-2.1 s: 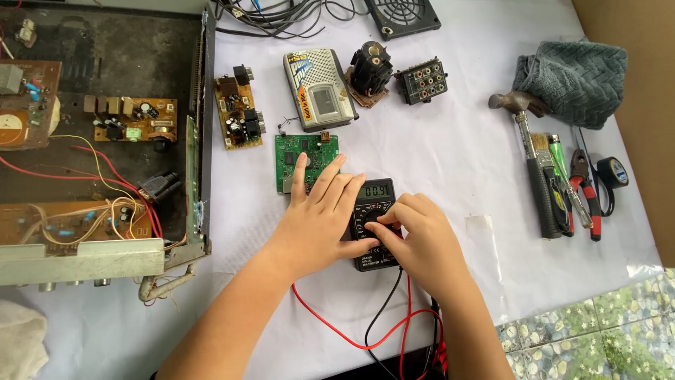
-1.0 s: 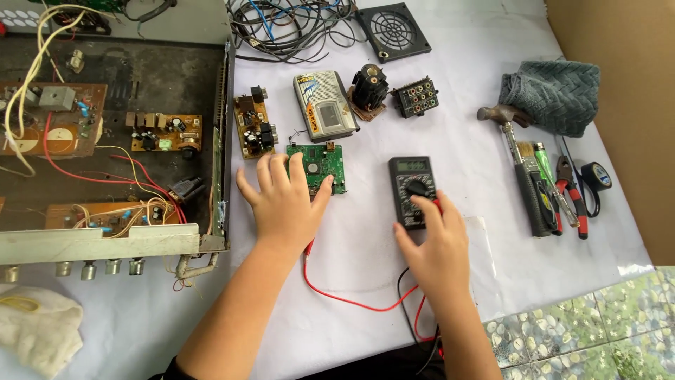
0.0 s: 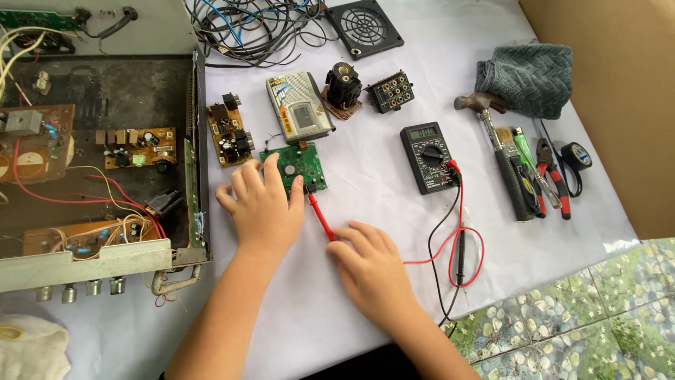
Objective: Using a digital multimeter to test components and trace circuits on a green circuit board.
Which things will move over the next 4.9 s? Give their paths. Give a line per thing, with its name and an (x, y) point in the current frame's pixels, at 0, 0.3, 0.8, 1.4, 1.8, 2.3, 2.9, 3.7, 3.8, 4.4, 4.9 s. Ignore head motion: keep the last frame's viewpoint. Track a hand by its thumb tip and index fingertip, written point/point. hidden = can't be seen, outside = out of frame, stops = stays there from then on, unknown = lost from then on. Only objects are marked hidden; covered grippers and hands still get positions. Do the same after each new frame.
green circuit board: (293, 170) (297, 170) (297, 171) (295, 177) (299, 179) (298, 180) (273, 164) (279, 169) (279, 165) (265, 157) (258, 158)
red test probe: (322, 220) (332, 221) (325, 219) (356, 156) (332, 156) (359, 152) (367, 117) (319, 134) (321, 133) (327, 129) (322, 146)
left hand: (297, 179)/(273, 158) (297, 177)/(269, 160) (286, 178)/(270, 159) (281, 176)/(270, 162) (282, 181)/(272, 169) (286, 175)/(280, 164) (254, 165)/(243, 163) (263, 154)/(254, 147) (261, 150)/(254, 145) (243, 150)/(243, 142) (228, 148)/(236, 144)
right hand: (342, 260)/(329, 248) (356, 260)/(348, 256) (327, 244)/(334, 229) (359, 181)/(359, 173) (320, 177)/(331, 170) (325, 170)/(331, 160) (367, 117)/(348, 106) (329, 149)/(310, 131) (327, 155)/(314, 131) (332, 136)/(322, 125) (325, 141)/(323, 138)

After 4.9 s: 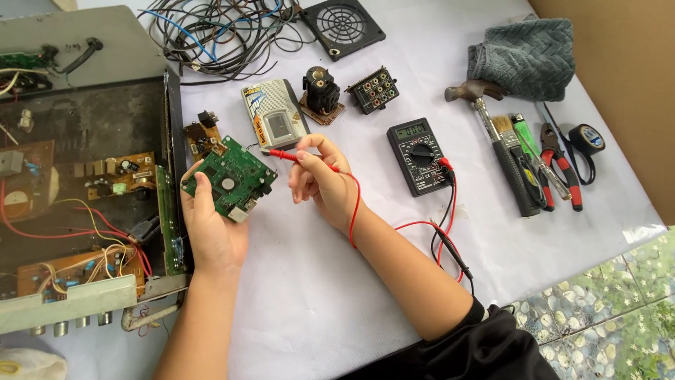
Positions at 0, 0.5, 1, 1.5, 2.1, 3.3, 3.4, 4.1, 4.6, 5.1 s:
red test probe: (297, 158) (313, 181) (313, 163) (288, 184) (293, 203) (284, 213) (283, 214) (287, 209) (287, 208) (288, 215)
left hand: (196, 171)/(205, 166) (209, 173)/(211, 152) (201, 182)/(213, 165) (202, 183)/(213, 165) (205, 183)/(216, 167) (195, 184)/(200, 165) (195, 184)/(200, 165) (194, 184)/(198, 165) (194, 184)/(198, 165) (203, 183)/(198, 166)
right hand: (301, 153)/(300, 149) (289, 161)/(290, 180) (299, 156)/(290, 147) (276, 182)/(255, 166) (277, 197)/(261, 194) (264, 205)/(253, 201) (264, 205)/(253, 201) (267, 201)/(255, 200) (267, 200)/(255, 201) (267, 202)/(257, 205)

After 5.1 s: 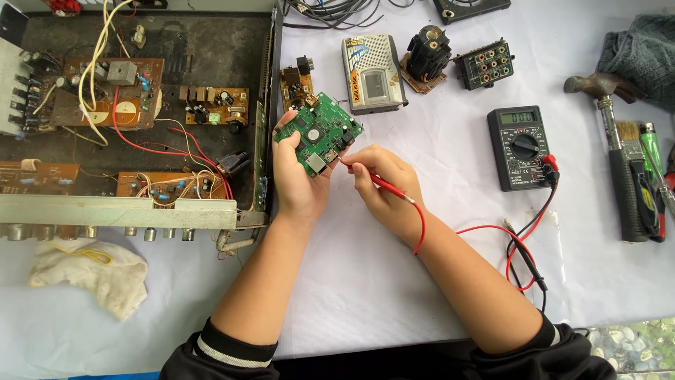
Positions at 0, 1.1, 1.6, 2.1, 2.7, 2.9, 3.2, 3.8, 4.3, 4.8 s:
green circuit board: (319, 134) (318, 135) (319, 133) (313, 123) (313, 121) (311, 122) (312, 123) (317, 127) stops
red test probe: (377, 179) (390, 177) (380, 175) (382, 169) (389, 155) (381, 160) (410, 149) (381, 165) (383, 173) (381, 173)
left hand: (296, 130)/(293, 112) (293, 132)/(293, 115) (293, 130)/(294, 112) (291, 111)/(308, 112) (326, 119)/(317, 113) (323, 120)/(313, 110) (325, 119)/(316, 110) (334, 123)/(322, 129) stops
right hand: (360, 162)/(348, 163) (377, 158)/(360, 161) (359, 163)/(350, 161) (361, 156)/(355, 152) (361, 149)/(366, 149) (360, 150)/(364, 148) (382, 136)/(386, 138) (365, 149)/(361, 151) (371, 153)/(369, 155) (370, 151)/(368, 154)

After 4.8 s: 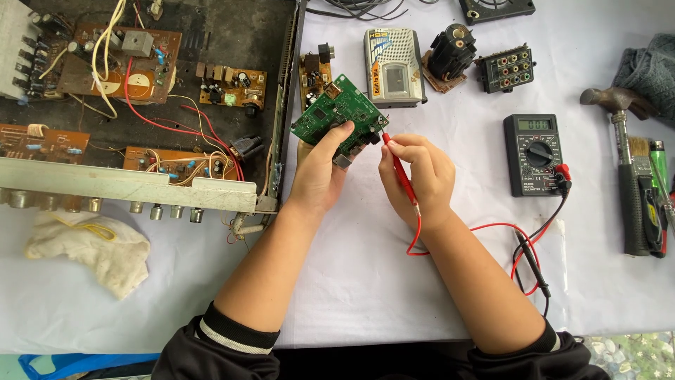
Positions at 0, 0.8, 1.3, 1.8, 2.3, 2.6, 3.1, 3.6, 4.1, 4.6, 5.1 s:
green circuit board: (339, 120) (340, 119) (338, 117) (341, 116) (350, 116) (354, 119) (363, 126) (365, 127) (368, 128) (368, 127) (361, 123)
red test probe: (400, 168) (402, 164) (415, 160) (417, 164) (409, 158) (400, 146) (379, 162) (382, 163) (378, 168) (377, 172) (396, 155)
left hand: (357, 118)/(344, 114) (362, 115)/(348, 122) (358, 107)/(345, 114) (337, 107)/(330, 117) (314, 94)/(349, 92) (298, 100)/(354, 90) (320, 103)/(371, 94) (325, 104)/(378, 96) (330, 110)/(367, 92) (336, 115)/(365, 93) (357, 140)/(359, 95)
right hand: (390, 145)/(389, 148) (389, 143)/(391, 146) (399, 139)/(402, 142) (414, 143)/(402, 146) (393, 143)/(388, 139) (385, 142)/(376, 123) (360, 159)/(354, 146) (365, 155)/(355, 147) (366, 160)/(353, 154) (367, 163)/(353, 157) (383, 147)/(378, 136)

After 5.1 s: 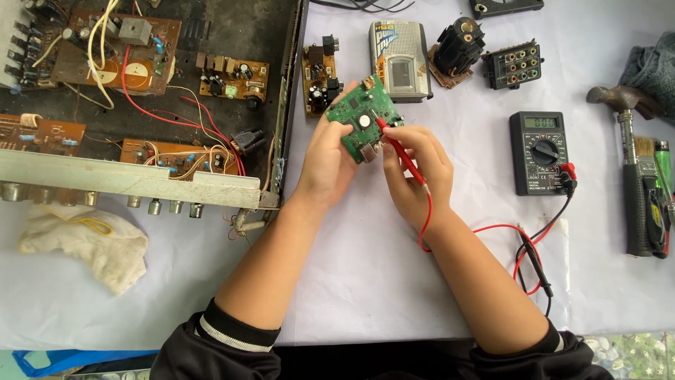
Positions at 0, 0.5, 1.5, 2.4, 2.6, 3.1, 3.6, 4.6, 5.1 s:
green circuit board: (365, 118) (379, 128) (376, 126) (377, 125) (378, 125) (374, 125) stops
red test probe: (401, 152) (399, 153) (388, 160) (384, 160) (385, 160) (383, 158) (422, 127) (427, 126) (418, 135)
left hand: (360, 136)/(363, 90) (384, 134)/(390, 101) (377, 136)/(389, 102) (378, 130)/(391, 107) (378, 129)/(392, 108) (373, 128)/(378, 99) (370, 129)/(373, 97) stops
right hand: (387, 144)/(383, 132) (389, 145)/(381, 136) (378, 153)/(369, 141) (373, 149)/(369, 142) (373, 150)/(369, 140) (374, 145)/(371, 137) (413, 120)/(405, 106) (415, 117)/(407, 104) (404, 125)/(398, 113)

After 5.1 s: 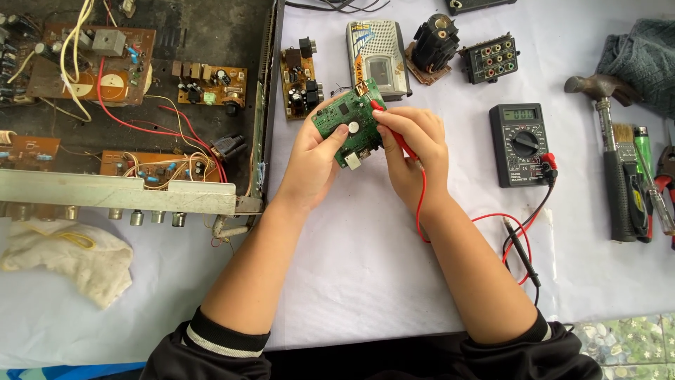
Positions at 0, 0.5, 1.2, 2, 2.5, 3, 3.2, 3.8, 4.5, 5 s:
green circuit board: (351, 123) (353, 123) (347, 118) (316, 153) (311, 156) (309, 160) (299, 160) (332, 151) (355, 108) (353, 104)
red test probe: (397, 133) (397, 134) (421, 121) (424, 119) (405, 150) (373, 157) (358, 162) (401, 147) (461, 134) (406, 145)
left hand: (351, 125)/(352, 93) (352, 127)/(352, 94) (341, 120)/(336, 103) (308, 127)/(328, 122) (306, 132)/(344, 128) (294, 126)/(317, 128) (298, 132)/(316, 130) (325, 119)/(340, 110) (337, 109)/(349, 103) (328, 109)/(345, 102)
right hand: (382, 124)/(375, 113) (383, 124)/(375, 114) (413, 110)/(401, 101) (423, 112)/(410, 115) (407, 125)/(392, 146) (351, 145)/(341, 156) (334, 169)/(334, 142) (372, 134)/(377, 131) (492, 101)/(455, 105) (386, 120)/(379, 128)

